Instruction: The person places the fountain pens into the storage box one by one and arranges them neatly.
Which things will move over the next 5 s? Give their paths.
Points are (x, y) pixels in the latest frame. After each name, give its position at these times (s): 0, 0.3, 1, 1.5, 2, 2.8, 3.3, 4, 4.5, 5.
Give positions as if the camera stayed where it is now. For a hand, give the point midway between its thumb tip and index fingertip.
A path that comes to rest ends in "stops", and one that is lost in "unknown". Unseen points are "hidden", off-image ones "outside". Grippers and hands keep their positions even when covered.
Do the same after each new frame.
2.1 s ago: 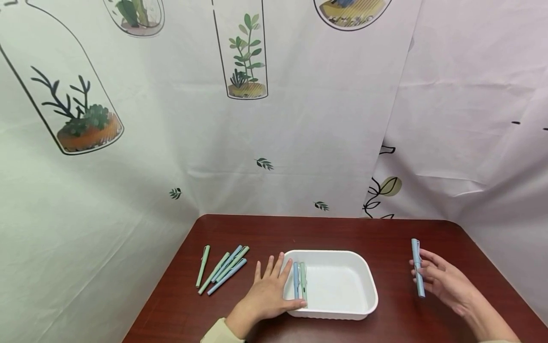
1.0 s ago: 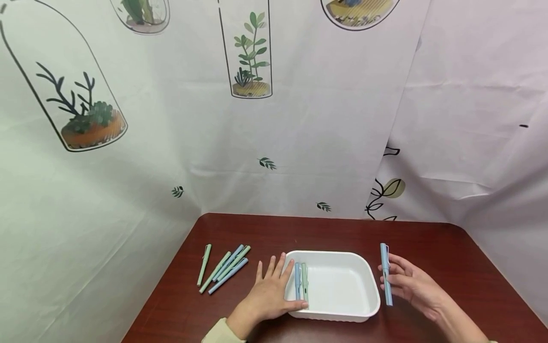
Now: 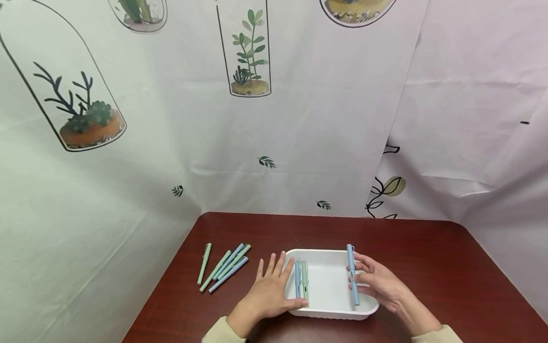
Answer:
blue fountain pen: (353, 274) (349, 274) (336, 277) (329, 281) (320, 281) (316, 283) stops
right hand: (350, 268) (346, 268) (333, 274) (325, 278) (317, 282) (313, 286) (312, 287) (314, 287) (316, 289) (325, 282)

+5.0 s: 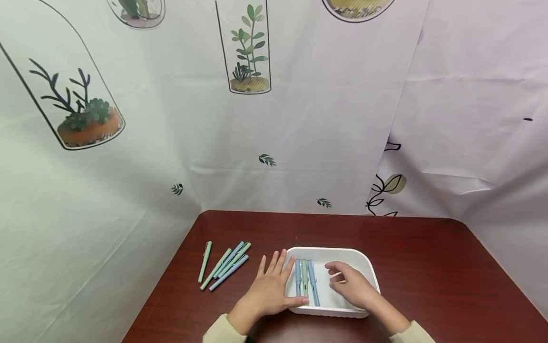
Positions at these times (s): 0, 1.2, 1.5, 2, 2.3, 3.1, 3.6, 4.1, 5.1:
right hand: (326, 280) (359, 278) (359, 282) (357, 284) stops

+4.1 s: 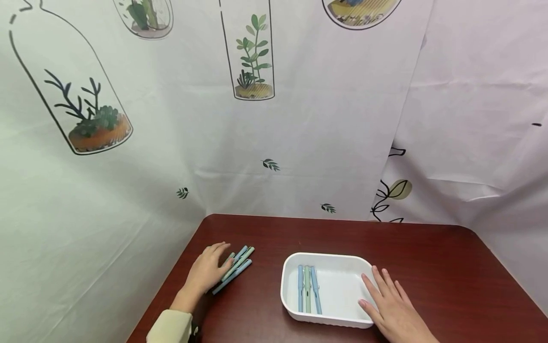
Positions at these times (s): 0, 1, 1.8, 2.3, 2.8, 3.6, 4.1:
green fountain pen: (207, 265) (207, 265) (209, 263) (210, 262) (208, 259) (212, 253) (218, 252)
left hand: (226, 256) (209, 252) (205, 257) (205, 256) (204, 255) (212, 249) (219, 247)

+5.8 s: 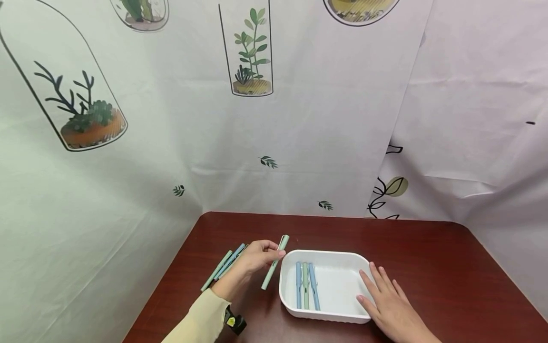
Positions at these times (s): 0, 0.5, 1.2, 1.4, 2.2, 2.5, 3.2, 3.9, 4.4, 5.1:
green fountain pen: (275, 262) (288, 263) (302, 267) (306, 267) (319, 271) (323, 274) (337, 281) (346, 283) (351, 285) (354, 288)
left hand: (279, 255) (292, 257) (306, 261) (310, 262) (326, 268) (330, 272) (341, 278) (348, 282) (353, 285) (353, 290)

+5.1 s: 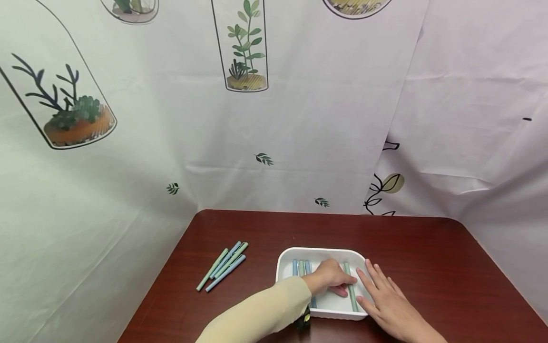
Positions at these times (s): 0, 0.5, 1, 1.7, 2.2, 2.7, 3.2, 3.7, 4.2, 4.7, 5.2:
left hand: (350, 288) (346, 285) (339, 277) (311, 263) (281, 251) (250, 243) (225, 240) (213, 245) (208, 252) (207, 258) (209, 261)

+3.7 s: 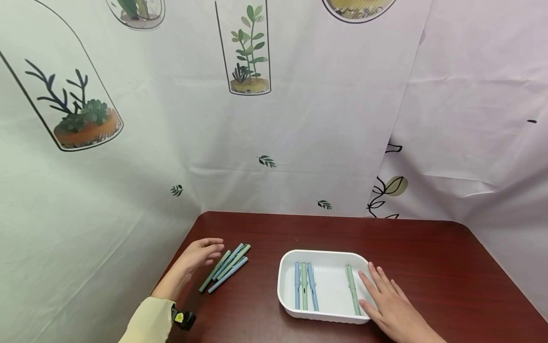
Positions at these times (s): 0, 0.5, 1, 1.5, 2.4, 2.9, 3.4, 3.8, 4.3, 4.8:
green fountain pen: (215, 271) (215, 271) (215, 271) (215, 271) (214, 270) (214, 270) (211, 267) (213, 264) (227, 264) (238, 266)
left hand: (216, 247) (210, 253) (210, 259) (212, 262) (212, 265) (212, 266) (209, 264) (209, 259) (225, 258) (237, 259)

